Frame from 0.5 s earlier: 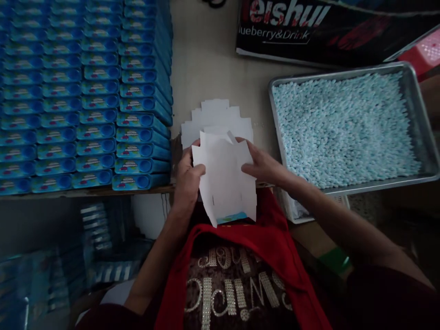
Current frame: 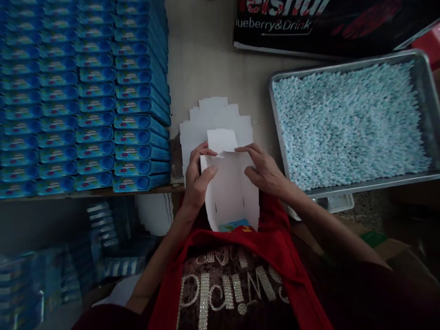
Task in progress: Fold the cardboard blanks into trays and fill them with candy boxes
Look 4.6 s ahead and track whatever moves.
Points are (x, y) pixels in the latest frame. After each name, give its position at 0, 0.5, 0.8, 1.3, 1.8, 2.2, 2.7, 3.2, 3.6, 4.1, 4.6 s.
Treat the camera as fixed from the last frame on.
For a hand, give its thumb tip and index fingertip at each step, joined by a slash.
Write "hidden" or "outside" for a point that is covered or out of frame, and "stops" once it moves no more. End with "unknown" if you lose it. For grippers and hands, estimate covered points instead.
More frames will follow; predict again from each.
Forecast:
white and teal cardboard tray blank: (230, 186) (233, 182) (229, 185) (230, 185) (234, 168) (234, 159) (233, 157) (236, 171) (240, 156) (227, 161) (226, 160)
right hand: (247, 168)/(233, 153) (241, 160)/(237, 132) (239, 159)/(234, 140) unknown

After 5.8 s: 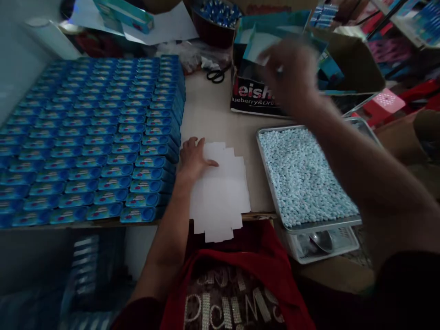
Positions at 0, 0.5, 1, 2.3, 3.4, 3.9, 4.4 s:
white and teal cardboard tray blank: (219, 191) (218, 191) (232, 201) (232, 208) (230, 212) (231, 211) (220, 177)
left hand: (215, 164)/(204, 143) (207, 150)/(203, 145) (212, 166)/(207, 161) (217, 162)/(219, 171) (217, 175)/(212, 178) (209, 175)/(211, 177) (221, 183)/(216, 174)
right hand: (260, 86)/(260, 90) (230, 162)/(231, 145) (253, 179)/(250, 167) (241, 177)/(237, 160) (212, 172)/(220, 172) (215, 177)/(218, 180) (240, 169)/(248, 167)

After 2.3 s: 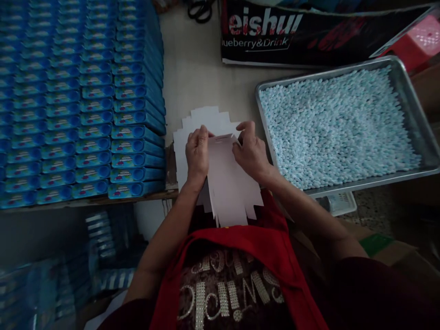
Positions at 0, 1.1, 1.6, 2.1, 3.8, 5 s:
white and teal cardboard tray blank: (230, 179) (221, 183) (217, 179) (193, 165) (227, 186) (225, 186)
left hand: (208, 126)/(212, 138) (212, 145)/(206, 148) (202, 145)/(205, 147) (213, 150)/(206, 140) (210, 150)/(208, 145) (211, 156)/(211, 160)
right hand: (238, 144)/(233, 125) (206, 141)/(215, 141) (209, 147)/(214, 150) (238, 136)/(248, 133) (243, 159)/(240, 151) unknown

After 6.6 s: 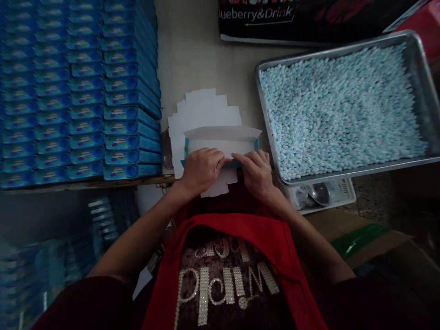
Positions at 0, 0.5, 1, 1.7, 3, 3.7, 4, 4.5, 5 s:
white and teal cardboard tray blank: (221, 148) (219, 150) (220, 150) (209, 150) (265, 60) outside stops
white and teal cardboard tray blank: (203, 115) (203, 115) (203, 115) (203, 115) (203, 115) (203, 115) (203, 115) (207, 149) (211, 161)
left hand: (228, 157)/(219, 166) (217, 171)/(215, 163) (211, 166)/(209, 168) (206, 166)/(202, 170) (190, 125)/(176, 113) (206, 123)/(197, 99) (200, 112)/(192, 94) (189, 80)/(182, 75) (197, 95)/(188, 92)
right hand: (243, 164)/(231, 158) (228, 168)/(230, 167) (221, 168)/(231, 165) (233, 157)/(221, 154) (283, 68)/(282, 67) (232, 136)/(236, 112) (235, 138)/(233, 111) (230, 118)/(234, 98) unknown

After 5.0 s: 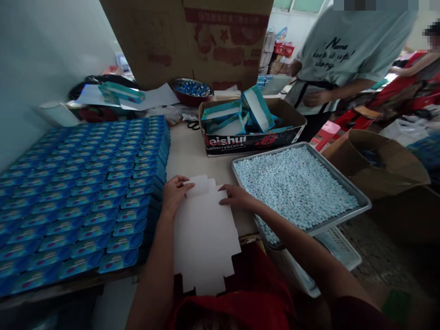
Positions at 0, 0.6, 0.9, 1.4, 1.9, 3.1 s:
white and teal cardboard tray blank: (205, 234) (215, 222) (222, 239) (216, 237) stops
left hand: (195, 184)/(188, 181) (195, 186)/(187, 179) (202, 200)/(200, 202) (201, 202)/(197, 202) (199, 205)/(196, 205) (198, 213)/(207, 202)

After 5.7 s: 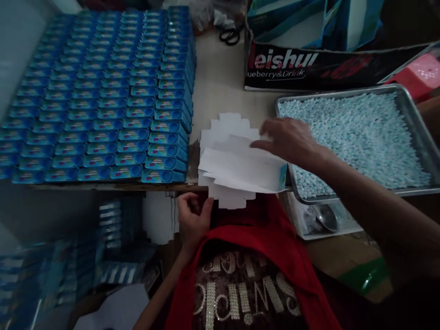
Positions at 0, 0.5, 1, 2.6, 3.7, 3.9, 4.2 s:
white and teal cardboard tray blank: (244, 167) (241, 187) (244, 188) (249, 173) (248, 184) (247, 188) (248, 189)
left hand: (211, 196)/(197, 195) (219, 174)/(225, 163) (230, 166)/(227, 166) (221, 192)/(228, 184) (233, 156)/(227, 145) (233, 168)/(237, 157) (239, 164)/(234, 158)
right hand: (250, 148)/(261, 140) (254, 169)/(245, 155) (250, 163)/(246, 162) (219, 152)/(223, 157) (264, 170)/(261, 148) (262, 173)/(252, 160) (261, 168)/(253, 155)

